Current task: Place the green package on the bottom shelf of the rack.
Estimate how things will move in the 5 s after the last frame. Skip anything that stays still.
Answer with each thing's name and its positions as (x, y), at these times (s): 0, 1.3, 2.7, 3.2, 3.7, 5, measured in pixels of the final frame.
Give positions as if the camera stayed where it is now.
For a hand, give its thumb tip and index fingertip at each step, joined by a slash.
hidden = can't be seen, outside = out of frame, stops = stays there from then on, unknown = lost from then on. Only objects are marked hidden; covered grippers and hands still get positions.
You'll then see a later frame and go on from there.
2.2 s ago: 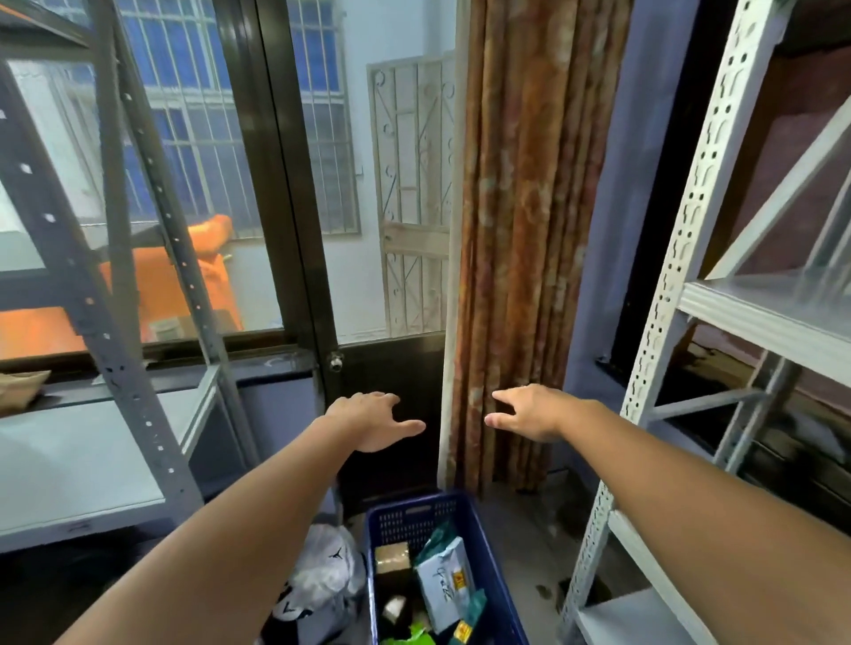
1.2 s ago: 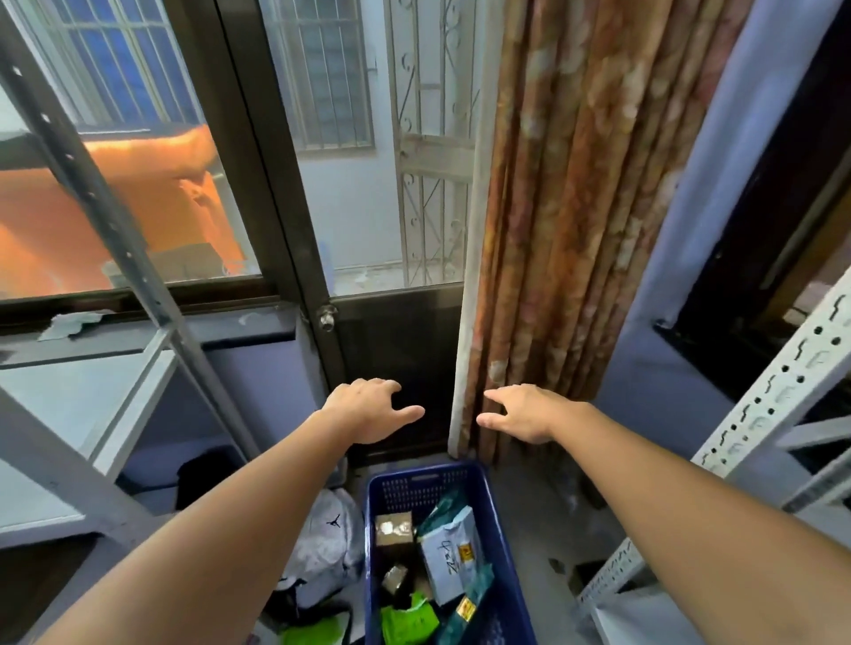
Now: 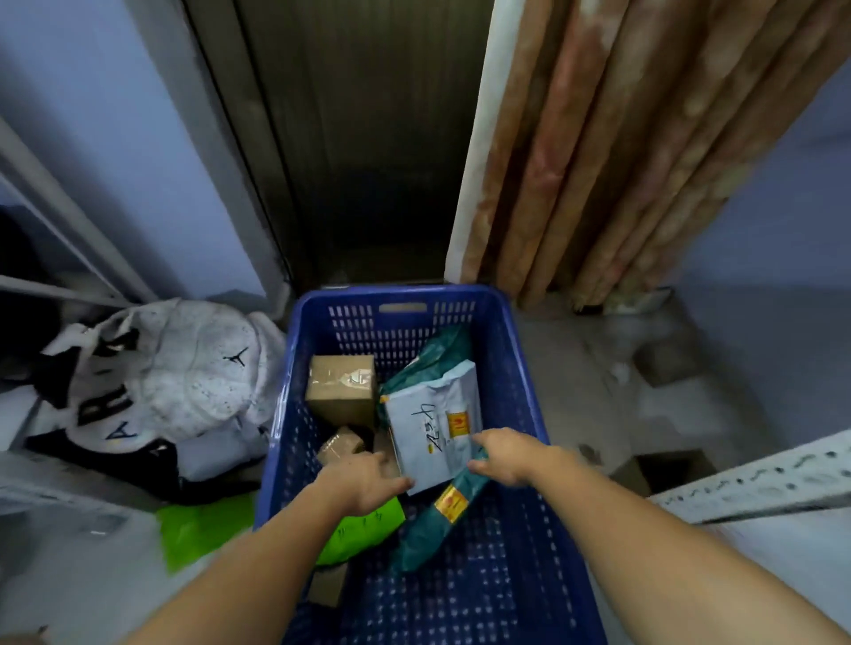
green plastic mailer package: (443, 515) (407, 316) hidden hidden hidden hidden
left hand: (416, 477)/(382, 458) (306, 316)/(318, 307) unknown
right hand: (468, 462)/(474, 436) (490, 293)/(490, 267) unknown

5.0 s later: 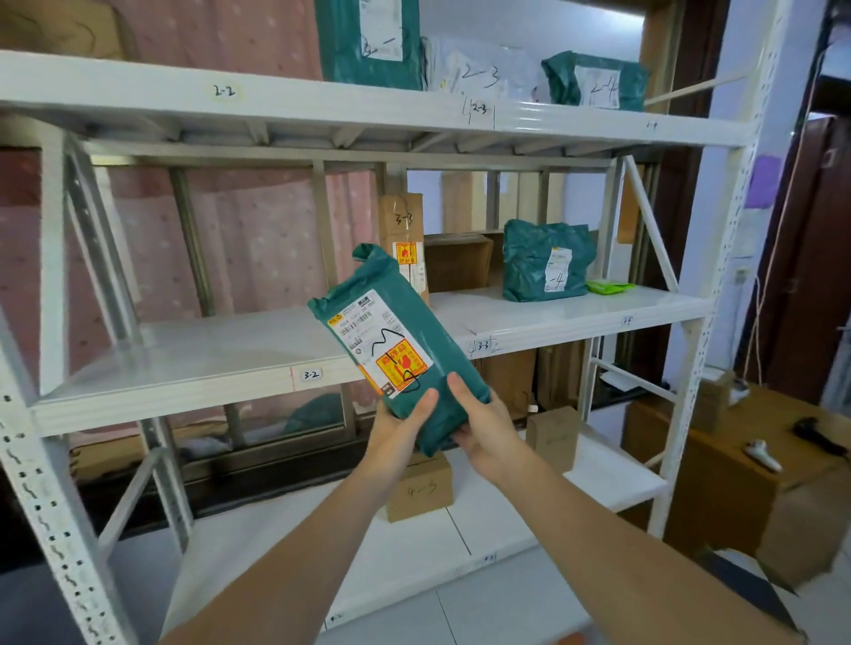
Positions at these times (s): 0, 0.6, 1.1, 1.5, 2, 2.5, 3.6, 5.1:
green plastic mailer package: (399, 348) (435, 431) (438, 431) (434, 455) (479, 467) (482, 472) (497, 496) (494, 483)
left hand: (438, 391)/(423, 379) (395, 477)/(384, 449) (412, 420)/(378, 383) (370, 411)/(382, 444) (415, 425)/(421, 456) (427, 432)/(434, 462) (462, 485)/(450, 491) (464, 486)/(464, 493)
right hand: (445, 383)/(450, 380) (476, 349)/(494, 328) (488, 371)/(488, 393) (481, 395)/(484, 422) (522, 406)/(525, 433) (525, 418)/(525, 443) (527, 470)/(533, 484) (513, 472)/(516, 472)

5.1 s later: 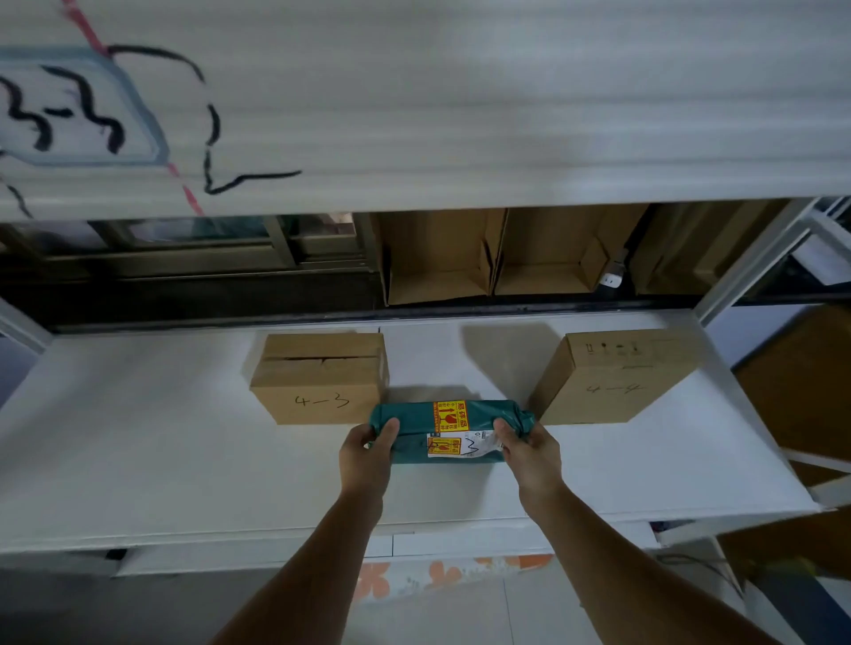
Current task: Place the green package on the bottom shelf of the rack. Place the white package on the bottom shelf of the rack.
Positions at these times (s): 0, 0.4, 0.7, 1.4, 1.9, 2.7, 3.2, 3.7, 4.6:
green plastic mailer package: (449, 431) (451, 416) (446, 405) (436, 394) (434, 396) (419, 411) stops
small cardboard box marked 4-3: (320, 379) (320, 378) (315, 374) (306, 367) (306, 377) stops
left hand: (391, 422)/(389, 431) (404, 411)/(370, 427) (393, 405)/(371, 419) (386, 387)/(377, 394) (361, 386)/(352, 388) (154, 605)/(203, 467) unknown
right hand: (496, 422)/(502, 424) (496, 407)/(505, 406) (491, 395)/(498, 394) (482, 385)/(491, 385) (487, 381)/(500, 383) (483, 549)/(528, 516) unknown

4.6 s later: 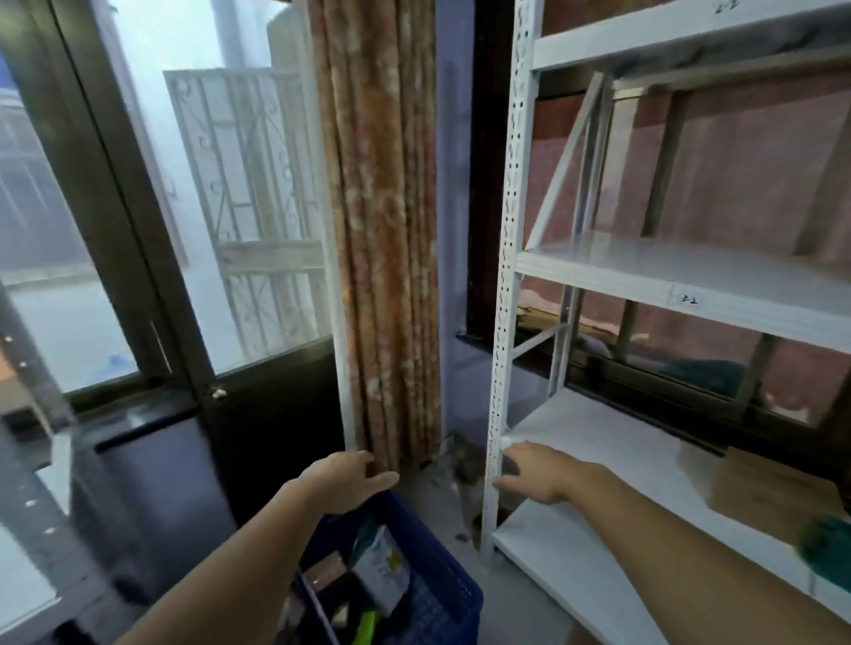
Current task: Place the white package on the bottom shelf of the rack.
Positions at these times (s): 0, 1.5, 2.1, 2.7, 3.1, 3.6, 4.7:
white mailer package marked 4-2: (382, 569) (382, 569) (382, 569) (382, 569) (382, 569) (384, 571) (342, 385)
left hand: (402, 476)/(374, 464) (338, 434)/(316, 441) (340, 462)/(321, 470) (369, 537)/(356, 548) (365, 565)/(356, 577) (375, 548)/(370, 554) (306, 369)/(318, 379)
right hand: (489, 480)/(503, 467) (389, 423)/(393, 413) (381, 457)/(385, 449) (388, 522)/(395, 521) (385, 554)/(393, 557) (395, 564)/(397, 581) (356, 369)/(356, 376)

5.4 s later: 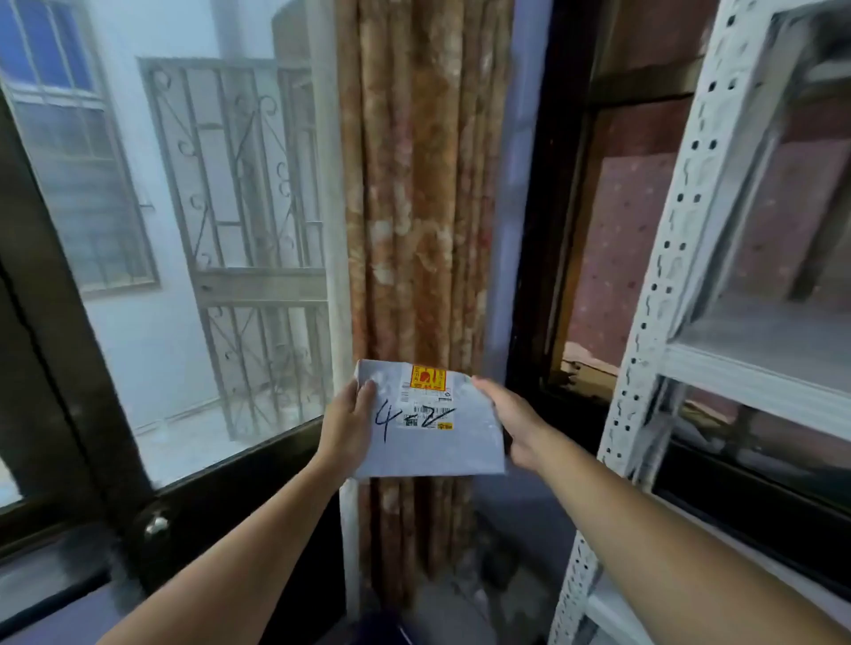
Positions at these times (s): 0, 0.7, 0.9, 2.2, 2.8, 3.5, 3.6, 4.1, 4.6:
white mailer package marked 4-2: (427, 420) outside outside hidden hidden outside outside outside outside
left hand: (371, 379)/(375, 402) (700, 434)/(698, 468) outside unknown
right hand: (469, 384)/(452, 400) outside outside unknown

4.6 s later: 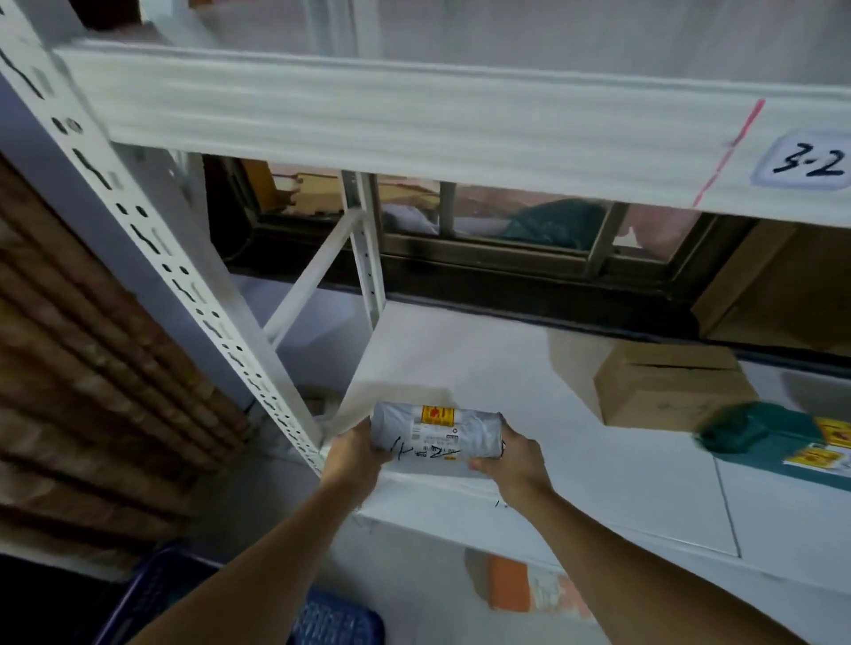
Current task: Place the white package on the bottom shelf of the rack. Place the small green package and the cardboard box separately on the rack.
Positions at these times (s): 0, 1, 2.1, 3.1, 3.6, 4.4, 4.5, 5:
white mailer package marked 4-2: (436, 438) (423, 407) (427, 372) stops
left hand: (392, 454)/(379, 434) (381, 419)/(371, 403) (388, 380)/(379, 366) (400, 360)/(382, 328) (411, 390)/(370, 330) unknown
right hand: (462, 468)/(484, 421) (453, 434)/(472, 398) (455, 397)/(472, 369) (476, 389)/(503, 356) (585, 403)/(606, 350) outside/(825, 642) outside unknown

